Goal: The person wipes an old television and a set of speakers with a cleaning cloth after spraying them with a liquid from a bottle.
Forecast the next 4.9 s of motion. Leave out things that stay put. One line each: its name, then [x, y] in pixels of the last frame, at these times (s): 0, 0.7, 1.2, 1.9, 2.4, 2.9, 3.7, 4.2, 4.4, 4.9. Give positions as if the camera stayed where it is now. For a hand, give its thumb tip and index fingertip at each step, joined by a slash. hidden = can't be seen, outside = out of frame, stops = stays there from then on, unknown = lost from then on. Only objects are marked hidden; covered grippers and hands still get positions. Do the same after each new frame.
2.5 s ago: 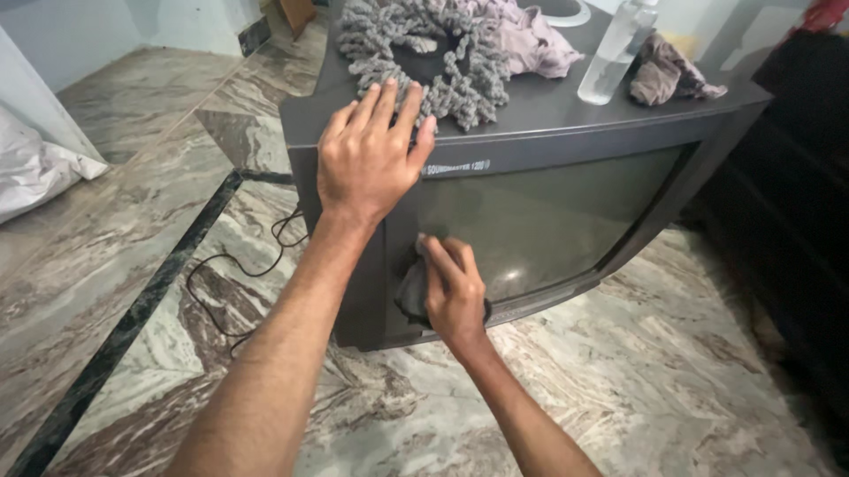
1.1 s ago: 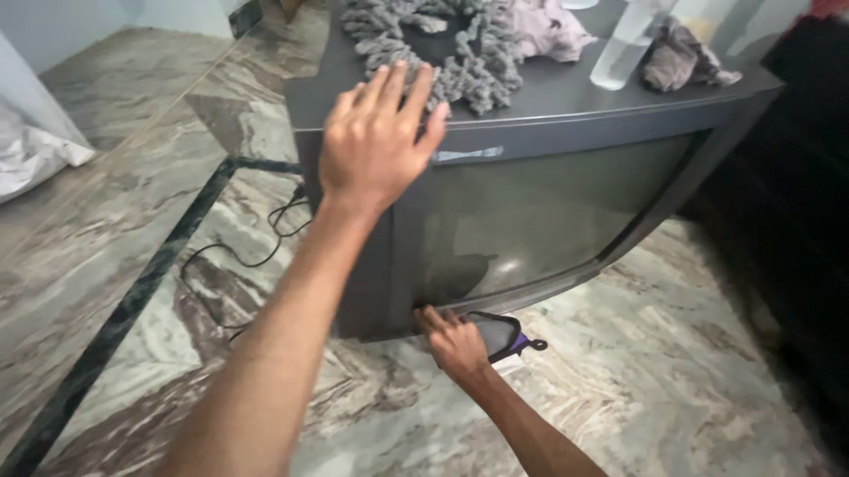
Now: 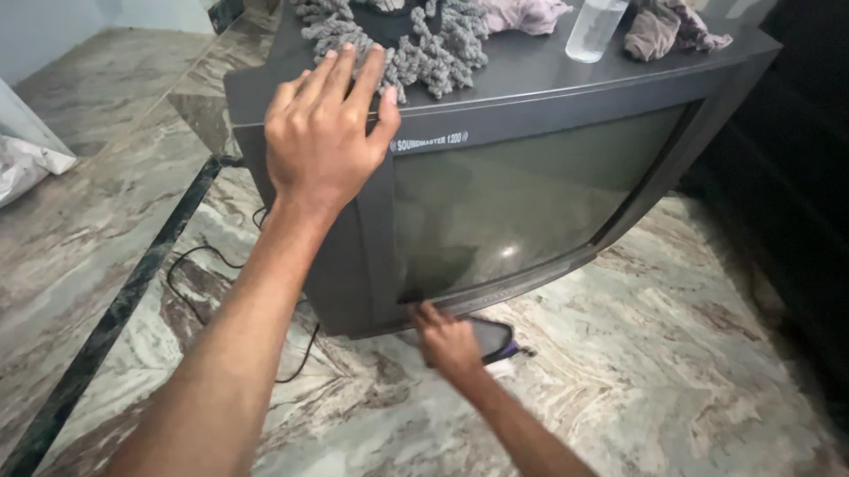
gray and purple microfiber cloth: [491, 341] [609, 320] [621, 285] [531, 310] [640, 324] [516, 324] [511, 310] [503, 323] [628, 204] [621, 210]
left hand: [387, 87]/[373, 46] [391, 81]/[384, 43] [556, 140]/[552, 72] [554, 143]/[541, 81] [557, 136]/[542, 75] [558, 141]/[545, 80] [550, 135]/[563, 64] [557, 129]/[567, 61] [562, 128]/[568, 64] [563, 130]/[569, 68]
right hand: [426, 330]/[413, 304] [550, 282]/[548, 266] [603, 247]/[604, 237] [542, 282]/[541, 271] [588, 278]/[580, 260] [532, 286]/[534, 273] [534, 273]/[543, 271] [519, 274]/[517, 269] [660, 180]/[675, 163] [651, 180]/[665, 167]

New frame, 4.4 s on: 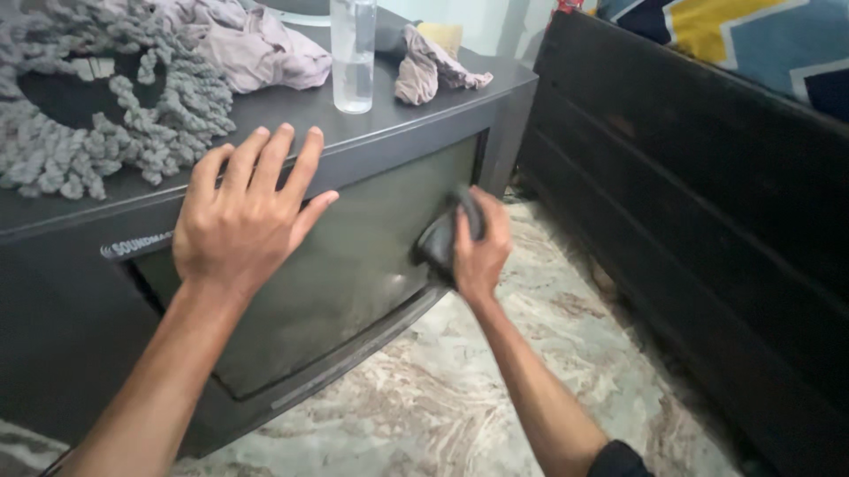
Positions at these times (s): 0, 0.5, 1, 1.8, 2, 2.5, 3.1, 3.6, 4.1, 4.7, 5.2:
gray and purple microfiber cloth: [442, 241] [453, 237] [391, 347] hidden hidden hidden outside outside stops
gray shaggy mop head: [100, 95] [100, 95] [100, 95] [100, 95] [100, 95] [100, 95] [100, 95] [118, 62] [50, 92] outside [55, 172]
clear spray bottle: [353, 53] [353, 53] [353, 53] [353, 53] [353, 53] [353, 53] [353, 53] [353, 53] [353, 53] [353, 53] [278, 174]
left hand: [331, 193]/[309, 131] [333, 194]/[311, 135] [340, 224]/[297, 158] [283, 237]/[295, 242] [349, 282]/[346, 270] [349, 164]/[347, 156] [245, 134]/[163, 69] [112, 81]/[79, 36] outside outside [97, 214]/outside
right hand: [464, 213]/[472, 196] [466, 209]/[475, 195] [430, 227]/[410, 226] [390, 307]/[374, 222] [438, 255]/[423, 247] [517, 20]/[510, 19] outside [396, 71]/[413, 40] [104, 101]/[179, 85] [362, 23]/outside [243, 179]/[280, 109]

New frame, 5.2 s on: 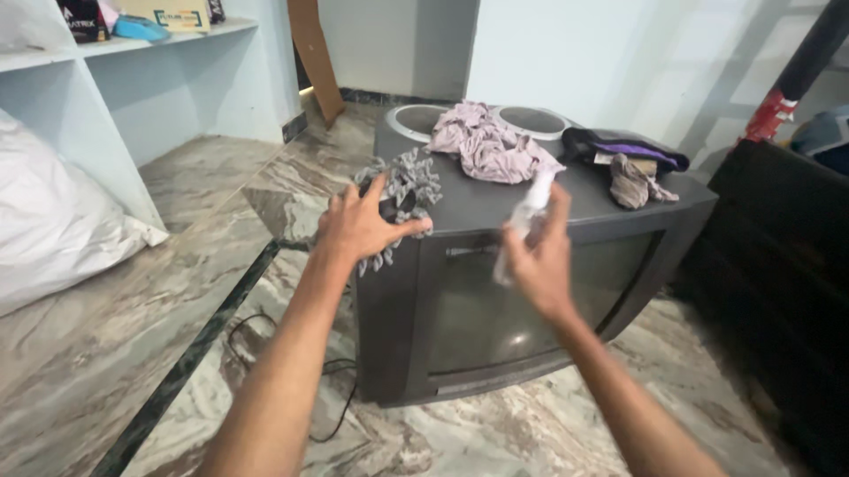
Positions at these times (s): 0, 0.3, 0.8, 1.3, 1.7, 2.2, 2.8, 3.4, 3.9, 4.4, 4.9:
gray shaggy mop head: [398, 201] [339, 208] [333, 219] [324, 225] [325, 267] [334, 273] [418, 223] [403, 198] stops
clear spray bottle: [523, 228] [478, 242] [461, 230] [476, 237] [502, 255] [528, 263] [539, 423] [501, 432] [500, 447] [505, 443] [512, 422]
old dark gray CRT television: [511, 252] [511, 252] [511, 252] [513, 257] [491, 279] [486, 279] [479, 277] stops
left hand: [427, 229]/[381, 169] [364, 188]/[349, 179] [344, 195]/[340, 199] [342, 208]/[326, 205] [353, 247]/[324, 246] [372, 275]/[321, 266] [442, 239]/[388, 184] [424, 218]/[357, 190] [424, 217]/[361, 197] [423, 217]/[365, 201] [422, 215]/[367, 201]
right hand: [512, 228]/[541, 192] [470, 252]/[481, 207] [461, 246]/[473, 220] [463, 257]/[484, 225] [480, 275]/[501, 240] [504, 283]/[526, 247] [511, 366]/[527, 302] [489, 383]/[480, 335] [483, 407]/[495, 338] [480, 406]/[506, 332] [482, 413]/[526, 338]

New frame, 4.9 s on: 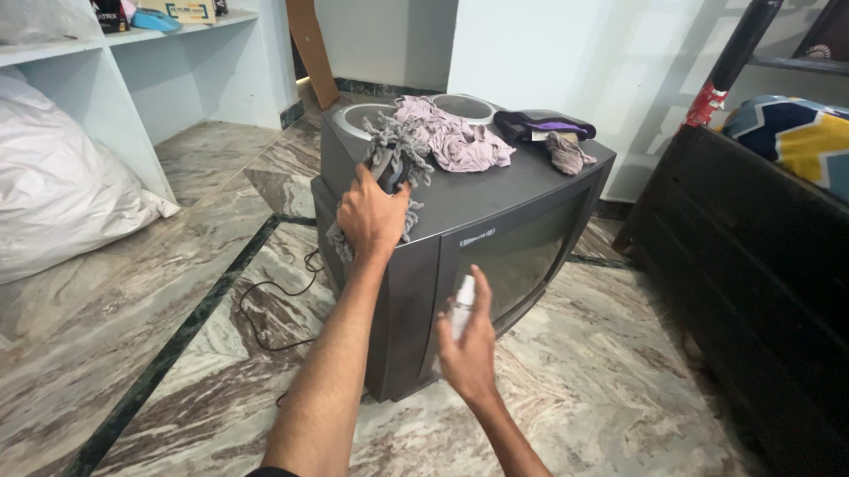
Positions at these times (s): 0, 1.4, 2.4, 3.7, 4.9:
gray shaggy mop head: [387, 172] [386, 173] [338, 220] [341, 230] [356, 205]
clear spray bottle: [459, 315] [509, 254] [457, 210] [490, 240] [511, 227]
left hand: [406, 184]/[365, 174] [406, 185]/[363, 175] [321, 204]/[348, 202] [368, 242]/[362, 215] [412, 247]/[364, 204]
right hand: [444, 319]/[477, 270] [494, 257]/[519, 217] [450, 234]/[438, 178] [476, 242]/[499, 221] [491, 219]/[534, 192]

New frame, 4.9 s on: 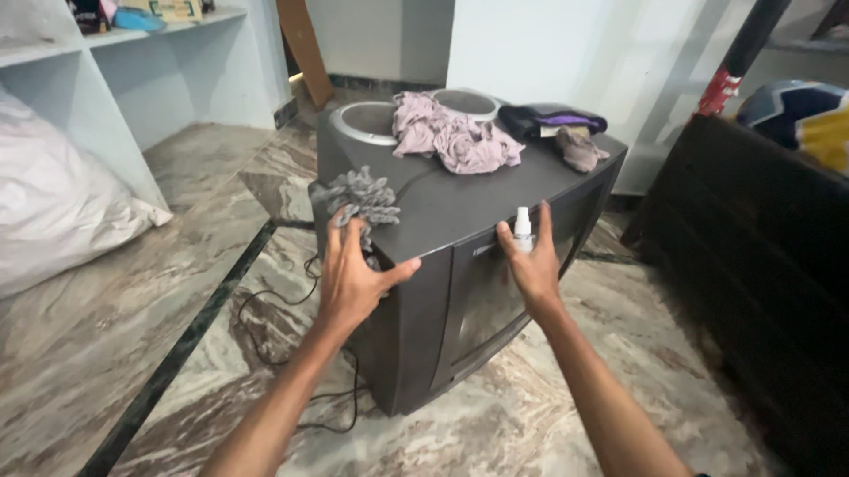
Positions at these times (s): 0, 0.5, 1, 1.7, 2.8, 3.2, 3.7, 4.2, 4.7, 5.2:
gray shaggy mop head: [356, 219] [356, 221] [402, 230] [409, 210] [415, 223] [398, 228] [307, 297] [287, 320] [277, 318] [290, 310]
clear spray bottle: [521, 236] [541, 235] [573, 227] [477, 241] [475, 250] [459, 267] [401, 383] [409, 367] [385, 371] [480, 145]
old dark gray CRT television: [458, 238] [452, 235] [448, 228] [449, 221] [443, 230] [417, 222] [418, 235] stops
left hand: [417, 263]/[364, 216] [421, 256]/[364, 224] [484, 267]/[414, 234] [454, 256]/[425, 213] [465, 264]/[428, 208] [449, 277]/[418, 225] [340, 321]/[320, 278] [314, 340]/[296, 301] [307, 341]/[289, 303] [305, 312]/[272, 266]
right hand: [501, 228]/[545, 197] [526, 206]/[564, 198] [560, 197]/[581, 186] [450, 262]/[484, 218] [451, 266]/[478, 218] [433, 276]/[469, 227] [412, 369]/[453, 331] [421, 354]/[443, 320] [400, 370]/[413, 328] [468, 132]/[519, 98]

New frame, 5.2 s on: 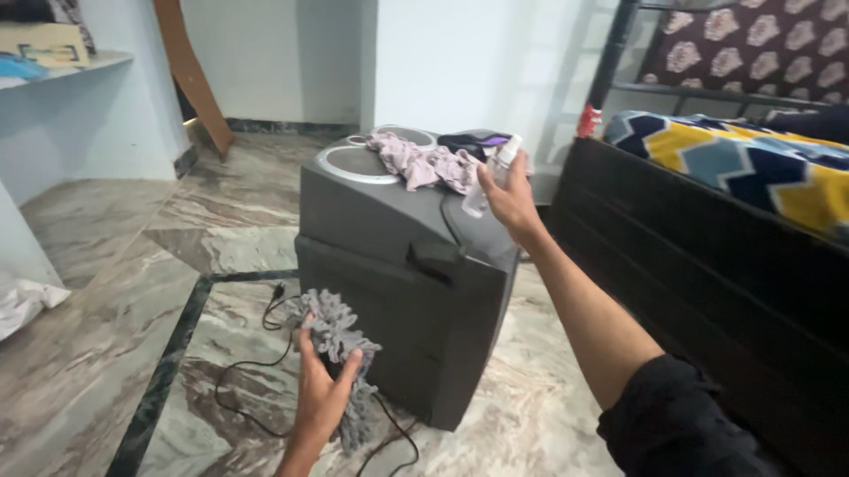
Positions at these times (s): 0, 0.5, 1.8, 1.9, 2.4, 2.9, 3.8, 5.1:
gray shaggy mop head: [340, 352] [397, 339] [493, 241] [496, 231] [498, 266] [470, 379] [453, 380] [495, 263]
left hand: [357, 350]/[308, 314] [369, 319]/[359, 292] [455, 252]/[449, 251] [462, 256]/[455, 253] [481, 241]/[454, 262] [528, 271]/[472, 256] [483, 233]/[452, 263] [499, 226]/[451, 250]
right hand: [480, 168]/[511, 140] [466, 196]/[499, 174] [495, 253]/[505, 228] [495, 246]/[503, 218] [484, 311]/[487, 274] [475, 406]/[453, 386] [462, 408]/[443, 388] [489, 284]/[493, 245]

